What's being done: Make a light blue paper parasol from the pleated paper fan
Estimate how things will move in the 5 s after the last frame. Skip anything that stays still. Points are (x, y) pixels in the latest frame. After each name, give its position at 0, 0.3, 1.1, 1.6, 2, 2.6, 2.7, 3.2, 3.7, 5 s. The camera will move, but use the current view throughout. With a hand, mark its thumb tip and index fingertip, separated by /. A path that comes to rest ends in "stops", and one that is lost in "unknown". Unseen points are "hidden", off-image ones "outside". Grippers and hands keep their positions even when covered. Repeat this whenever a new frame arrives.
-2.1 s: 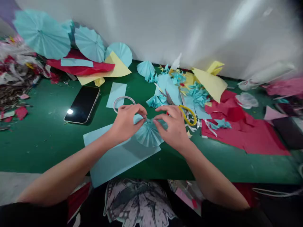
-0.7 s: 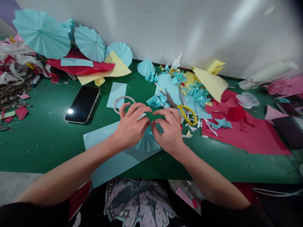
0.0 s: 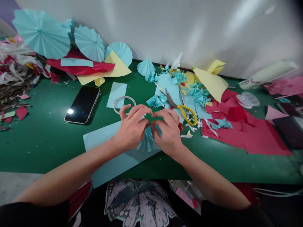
light blue pleated paper fan: (148, 139) (147, 136) (150, 133) (148, 134) (149, 135) (142, 132) stops
thin white tape roll: (125, 105) (125, 105) (125, 105) (125, 105) (125, 105) (125, 105) (127, 105) (130, 94) (147, 105) (147, 109)
left hand: (146, 120)/(146, 127) (145, 119)/(146, 115) (146, 120)/(146, 120) (147, 119)/(149, 120) (147, 116)/(148, 121) (128, 105)/(135, 103) (126, 108)/(131, 108) (129, 103)/(131, 105) (144, 116)/(151, 113) (149, 124)/(150, 128)
right hand: (155, 123)/(152, 127) (156, 121)/(155, 124) (157, 119)/(156, 118) (153, 122)/(154, 124) (154, 121)/(155, 124) (159, 119)/(159, 112) (160, 119)/(159, 111) (161, 117)/(158, 110) (156, 122)/(156, 104) (155, 125)/(152, 126)

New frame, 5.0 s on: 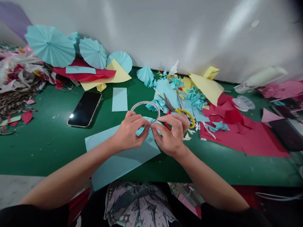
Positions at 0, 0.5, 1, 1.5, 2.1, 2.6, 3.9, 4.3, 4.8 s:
light blue pleated paper fan: (146, 124) (146, 124) (147, 134) (145, 139) stops
thin white tape roll: (145, 113) (121, 106) stops
left hand: (148, 126)/(149, 130) (130, 111)/(132, 109) (144, 122)/(144, 122) (144, 125)/(146, 124) (144, 128)/(148, 126) (146, 126)/(149, 127) (146, 125)/(147, 125) (146, 124)/(147, 127) (144, 124)/(146, 128)
right hand: (153, 127)/(151, 128) (155, 123)/(160, 105) (158, 121)/(154, 110) (152, 125)/(149, 128) (152, 127)/(155, 120) (153, 125)/(156, 122) (155, 123)/(152, 126) (154, 125)/(151, 129) (153, 125)/(151, 130)

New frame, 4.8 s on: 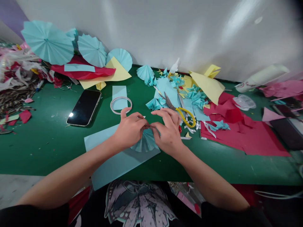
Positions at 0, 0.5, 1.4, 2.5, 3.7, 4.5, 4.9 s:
light blue pleated paper fan: (146, 140) (150, 126) (150, 126) (150, 126) (150, 126) (150, 126) (145, 136)
thin white tape roll: (121, 105) (121, 105) (142, 107) (143, 105) (144, 113) (126, 107) (126, 107)
left hand: (144, 123)/(146, 128) (125, 113)/(126, 111) (143, 116)/(144, 118) (145, 117)/(147, 116) (145, 119)/(148, 121) (145, 117)/(144, 108) (143, 122)/(146, 122)
right hand: (153, 125)/(151, 129) (155, 122)/(153, 125) (150, 127)/(149, 110) (155, 123)/(153, 118) (152, 127)/(152, 131) (160, 122)/(157, 102) (159, 119)/(156, 115)

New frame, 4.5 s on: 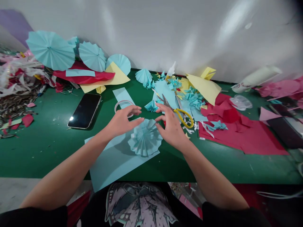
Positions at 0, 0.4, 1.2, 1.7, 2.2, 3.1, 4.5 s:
left hand: (144, 119)/(142, 110) (142, 124)/(144, 124) (142, 125)/(146, 125) (142, 127)/(147, 126) (146, 130)/(148, 127) (144, 127)/(146, 126) (145, 126)/(146, 129)
right hand: (158, 123)/(155, 104) (157, 120)/(153, 116) (152, 125)/(153, 119) (153, 125)/(154, 119) (152, 126)/(153, 121) (150, 128)/(147, 123) (150, 126)/(148, 129)

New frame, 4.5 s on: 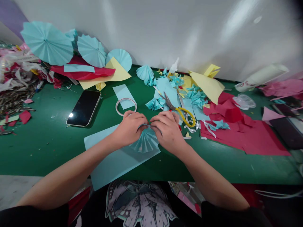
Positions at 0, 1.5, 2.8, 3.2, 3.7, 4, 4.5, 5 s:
light blue pleated paper fan: (145, 139) (151, 133) stops
thin white tape roll: (126, 107) (127, 103) (150, 111) (148, 110) (143, 106) (146, 111) (147, 113) (131, 102)
left hand: (146, 125)/(147, 127) (129, 110)/(131, 112) (145, 123)/(146, 126) (147, 125)/(152, 123) (144, 119)/(148, 119) (148, 124)/(149, 125) (149, 126)/(150, 128) (135, 108)/(138, 112)
right hand: (151, 124)/(149, 128) (162, 116)/(159, 108) (161, 119)/(162, 103) (158, 121)/(159, 109) (160, 122)/(162, 117) (156, 122)/(153, 121) (156, 126)/(155, 129) (156, 128)/(155, 126)

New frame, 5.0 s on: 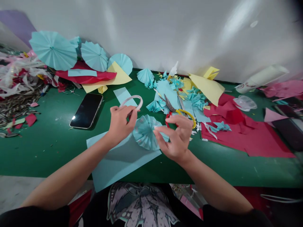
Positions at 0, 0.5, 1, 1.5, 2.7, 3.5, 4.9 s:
light blue pleated paper fan: (148, 132) (148, 132) (146, 132) (148, 139) (144, 140) (145, 141) (147, 143)
thin white tape roll: (132, 105) (123, 113) stops
left hand: (135, 111)/(139, 114) (134, 117)/(138, 110) (142, 121)/(142, 122) (143, 131)/(146, 122) (142, 125)/(143, 126) (144, 129)/(147, 125) (146, 128)/(147, 130)
right hand: (156, 129)/(155, 127) (158, 128)/(154, 110) (157, 125)/(160, 105) (157, 124)/(156, 107) (158, 121)/(152, 122) (153, 129)/(155, 119) (153, 129)/(154, 120)

